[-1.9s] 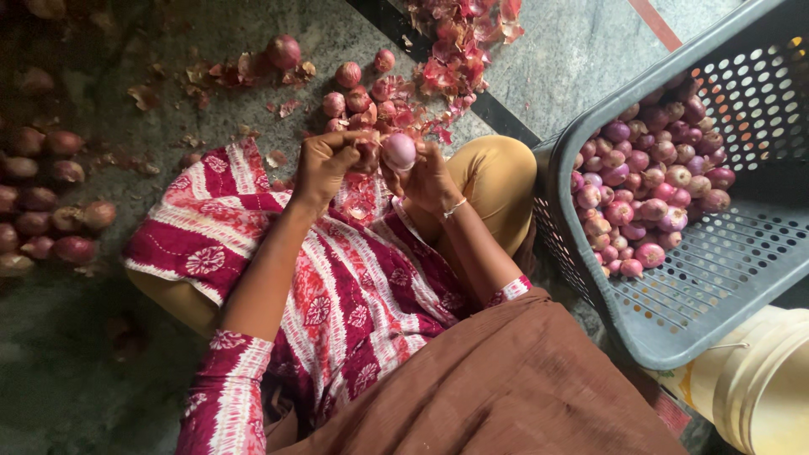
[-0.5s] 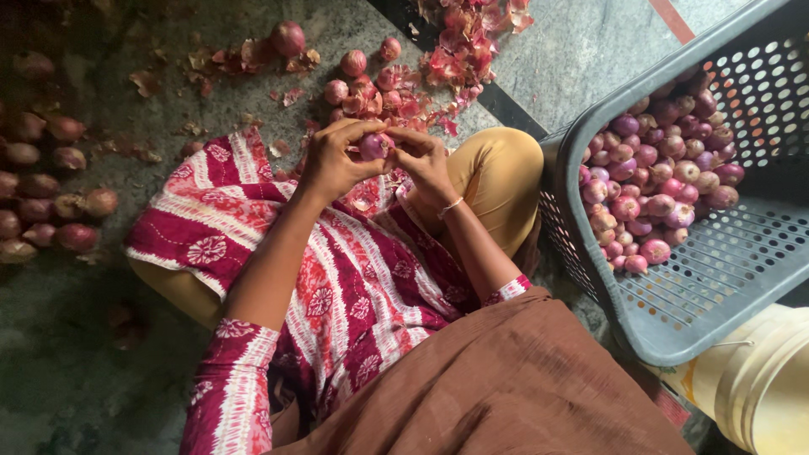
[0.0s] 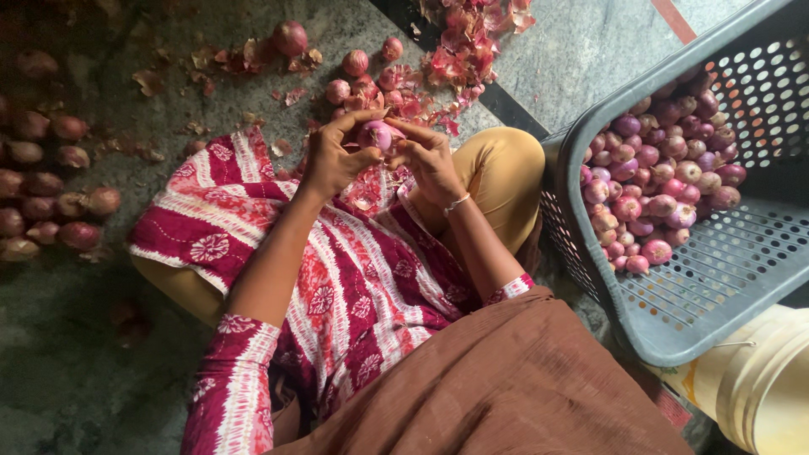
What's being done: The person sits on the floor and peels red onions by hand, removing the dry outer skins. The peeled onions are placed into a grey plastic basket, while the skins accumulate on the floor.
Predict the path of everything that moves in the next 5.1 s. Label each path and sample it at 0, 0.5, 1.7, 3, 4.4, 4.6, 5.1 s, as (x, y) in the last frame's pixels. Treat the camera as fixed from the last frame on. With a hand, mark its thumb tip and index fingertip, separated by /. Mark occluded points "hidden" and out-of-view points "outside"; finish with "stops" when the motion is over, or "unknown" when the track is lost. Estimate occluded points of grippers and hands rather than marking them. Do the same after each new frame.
peeled purple onion: (375, 135) (379, 133) (381, 150) (387, 146) (396, 157) (391, 164) (396, 164)
left hand: (383, 151)/(378, 114) (382, 149)/(362, 95) (388, 174)/(396, 122) (388, 156)/(413, 143) (396, 167)/(381, 100) (385, 156)/(379, 109) (387, 166)/(379, 108)
right hand: (402, 142)/(390, 122) (401, 143)/(396, 116) (422, 129)/(410, 124) (399, 164)/(390, 142) (410, 159)/(387, 146) (413, 163)/(384, 153) (419, 162)/(384, 149)

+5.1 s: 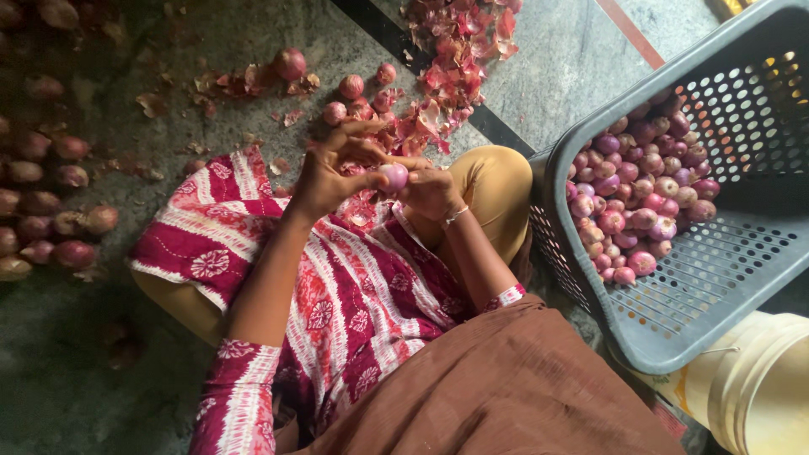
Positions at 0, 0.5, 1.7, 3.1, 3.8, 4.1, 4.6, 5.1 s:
peeled purple onion: (393, 177) (391, 177) (382, 174) (396, 170) (400, 148) (400, 152) (383, 169) (387, 176)
left hand: (385, 179)/(377, 124) (382, 174)/(379, 125) (372, 156)/(371, 115) (386, 169)/(367, 109) (371, 153)/(348, 104) (384, 168)/(361, 109) (394, 188)/(375, 117) (399, 196)/(366, 106)
right hand: (414, 175)/(380, 163) (415, 170)/(379, 164) (393, 187)/(375, 153) (415, 155)/(377, 142) (423, 144)/(391, 155) (421, 143)/(386, 157) (402, 158)/(379, 182) (403, 161)/(380, 173)

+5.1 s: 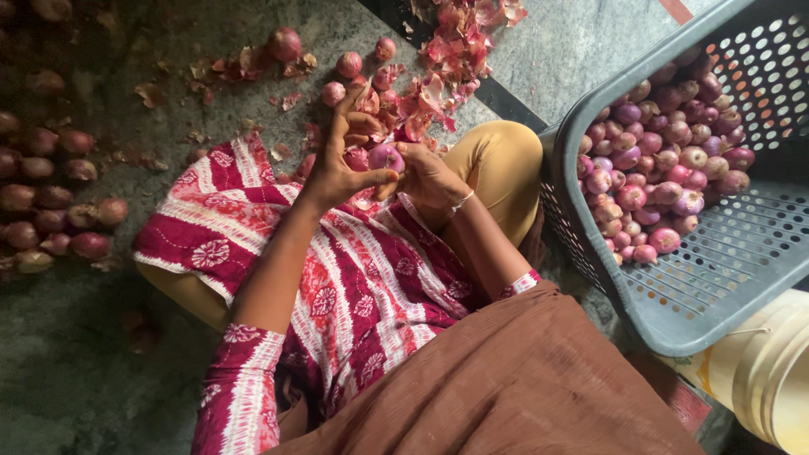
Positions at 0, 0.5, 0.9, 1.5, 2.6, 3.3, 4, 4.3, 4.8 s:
peeled purple onion: (386, 159) (385, 166) (385, 166) (381, 172) (659, 146) hidden hidden hidden hidden
left hand: (397, 180)/(358, 87) (372, 139)/(336, 77) (388, 169)/(361, 94) (379, 149)/(346, 89) (468, 91)/(473, 83) (456, 98)/(469, 69) (458, 97)/(476, 46) (443, 113)/(457, 73) (418, 124)/(442, 82)
right hand: (403, 144)/(379, 157) (400, 149)/(376, 160) (398, 148)/(378, 161) (394, 155)/(374, 163) (647, 140)/(667, 125) (637, 140)/(654, 127) (637, 136)/(657, 123) (641, 136)/(660, 123) (646, 129)/(664, 112)

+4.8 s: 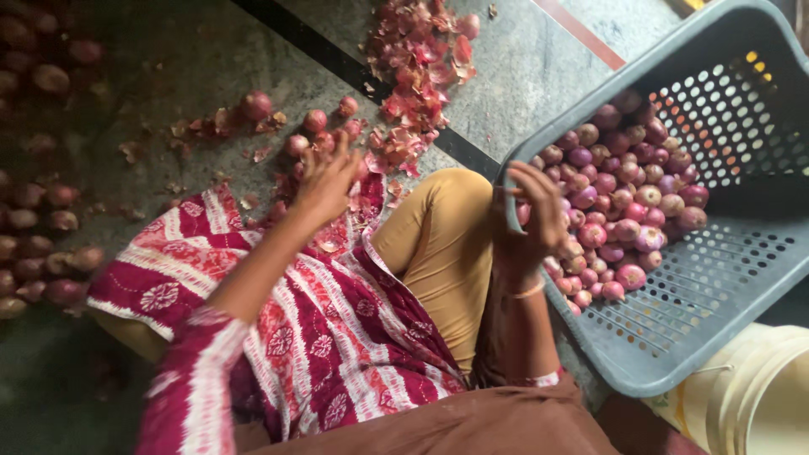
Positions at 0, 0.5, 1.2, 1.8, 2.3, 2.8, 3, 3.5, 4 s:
large red onion: (255, 106) (255, 106) (255, 106) (255, 106) (255, 106) (255, 106) (255, 106) (265, 144) (535, 142)
pinkish red onion: (297, 145) (296, 159) (308, 162) (314, 164) hidden hidden hidden hidden hidden
left hand: (345, 187)/(362, 148) (262, 186)/(253, 164) (254, 185)/(251, 167) (267, 189)/(248, 149) (253, 179)/(246, 156) (246, 193)/(236, 178) (256, 192)/(250, 177) (265, 196)/(257, 183) (276, 192)/(267, 159)
right hand: (503, 184)/(511, 170) (311, 150)/(306, 141) (272, 176)/(258, 159) (251, 182)/(236, 147) (280, 185)/(281, 167) (317, 92)/(284, 56) (262, 96)/(264, 78) (231, 157)/(232, 137) (503, 170)/(496, 143)

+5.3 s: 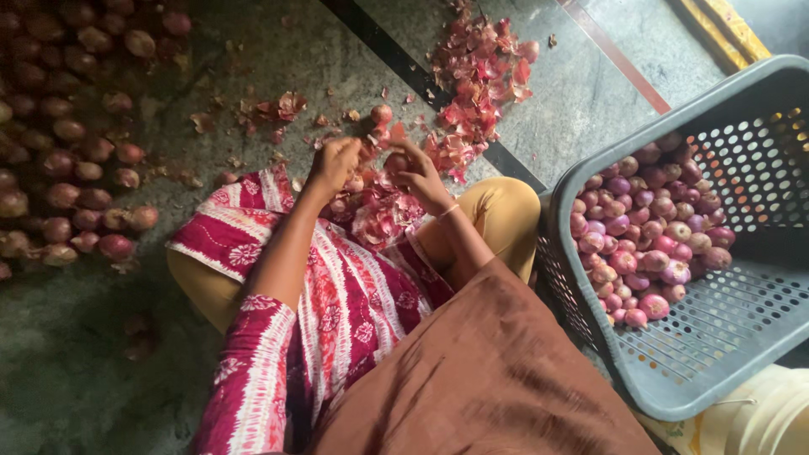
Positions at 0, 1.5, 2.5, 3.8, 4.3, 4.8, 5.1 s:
small reddish onion: hidden (384, 134) (384, 134) (384, 134) (394, 147) (403, 159) (409, 166)
left hand: (360, 145)/(367, 156) (381, 183)/(391, 143) (387, 182)/(374, 152) (366, 196)/(363, 178) (356, 157)/(348, 154) (359, 162)/(338, 142) (350, 172)/(343, 164)
right hand: (393, 177)/(386, 146) (387, 181)/(386, 161) (394, 170)/(396, 168) (548, 184)/(548, 151) (369, 154)/(354, 133) (436, 127)/(438, 132) (408, 170)/(405, 157)

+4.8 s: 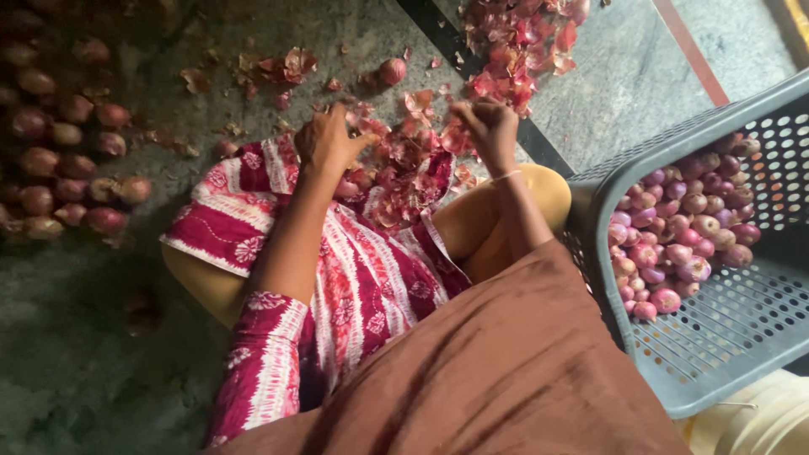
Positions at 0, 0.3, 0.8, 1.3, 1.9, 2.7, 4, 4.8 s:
round red onion: (392, 71) (392, 71) (392, 71) (392, 71) (399, 115) (414, 142) hidden hidden
small reddish onion: (416, 136) (421, 144) (405, 145) (376, 118) (376, 116) (385, 138) (669, 188) hidden
left hand: (367, 136)/(345, 113) (357, 147)/(350, 137) (409, 145)/(409, 135) (390, 123)/(385, 112) (397, 122)/(388, 102) (417, 157)/(407, 135) (663, 200)/(659, 171) (288, 128)/(280, 118)
right hand: (455, 104)/(457, 110) (420, 149)/(418, 134) (404, 157)/(404, 136) (413, 91)/(416, 81) (408, 106)/(395, 99) (430, 172)/(449, 121) (742, 296)/(718, 274) (345, 190)/(326, 175)

